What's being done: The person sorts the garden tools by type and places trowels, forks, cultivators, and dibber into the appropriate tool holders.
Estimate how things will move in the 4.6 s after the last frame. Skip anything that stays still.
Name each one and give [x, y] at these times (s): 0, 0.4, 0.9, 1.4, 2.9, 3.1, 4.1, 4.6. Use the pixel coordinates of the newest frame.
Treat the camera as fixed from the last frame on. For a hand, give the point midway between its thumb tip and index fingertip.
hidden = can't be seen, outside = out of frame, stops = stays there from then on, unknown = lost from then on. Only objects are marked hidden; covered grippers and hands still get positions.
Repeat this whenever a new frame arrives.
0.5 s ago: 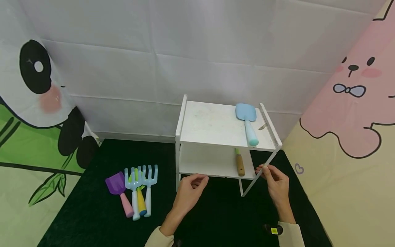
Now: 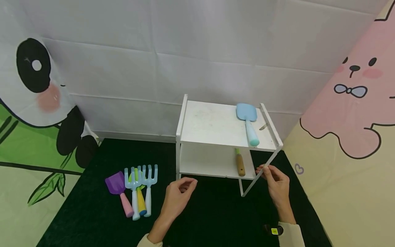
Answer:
left hand: [191, 181] [181, 183] [170, 187] [157, 189] [119, 199] [117, 200] [120, 203] unknown

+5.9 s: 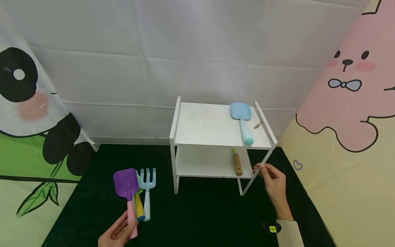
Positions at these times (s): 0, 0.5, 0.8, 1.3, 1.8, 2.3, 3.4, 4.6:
purple shovel with pink handle: [129, 198] [138, 200] [145, 201] [159, 200] [173, 193] [190, 177] [204, 142] [214, 126]
left hand: [127, 214] [134, 215] [141, 213] [154, 214] [166, 208] [180, 196] [197, 161] [210, 134]

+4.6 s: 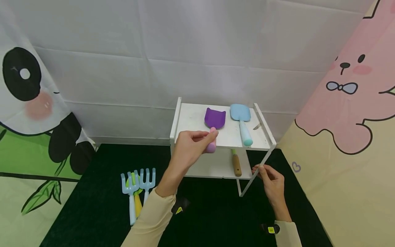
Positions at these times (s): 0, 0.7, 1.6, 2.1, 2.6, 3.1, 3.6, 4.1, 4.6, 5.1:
purple shovel with pink handle: [214, 127] [216, 123] [220, 121] stops
left hand: [210, 134] [212, 128] [220, 130] [218, 128] [212, 134] [206, 144] [198, 155] [188, 165] [177, 174] [168, 183]

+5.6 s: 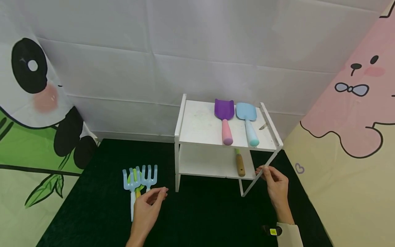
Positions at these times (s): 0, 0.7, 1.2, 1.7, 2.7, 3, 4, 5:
light blue garden fork: [133, 191] [133, 191] [133, 191] [133, 191] [132, 192] [132, 193] [131, 197] [141, 202]
left hand: [160, 188] [145, 196] [132, 201] [126, 205] [127, 207] [127, 208] [127, 212] [133, 215]

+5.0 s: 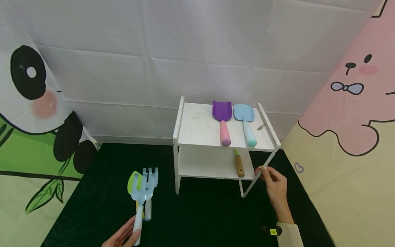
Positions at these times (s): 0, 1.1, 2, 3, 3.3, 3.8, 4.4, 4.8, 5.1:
light blue garden fork: [141, 204] [172, 204] [190, 189] [203, 170] [206, 164] [209, 157] [213, 156] stops
left hand: [134, 218] [160, 218] [180, 204] [194, 185] [198, 178] [203, 169] [208, 165] [211, 164] [212, 163]

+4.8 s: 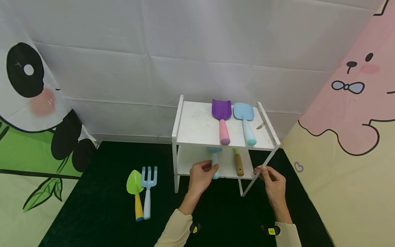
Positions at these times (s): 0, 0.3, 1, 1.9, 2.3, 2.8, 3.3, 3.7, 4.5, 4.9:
left hand: [210, 163] [211, 163] [210, 163] [202, 174] [196, 179] [186, 184] [176, 188] [168, 193] [151, 198] [138, 202]

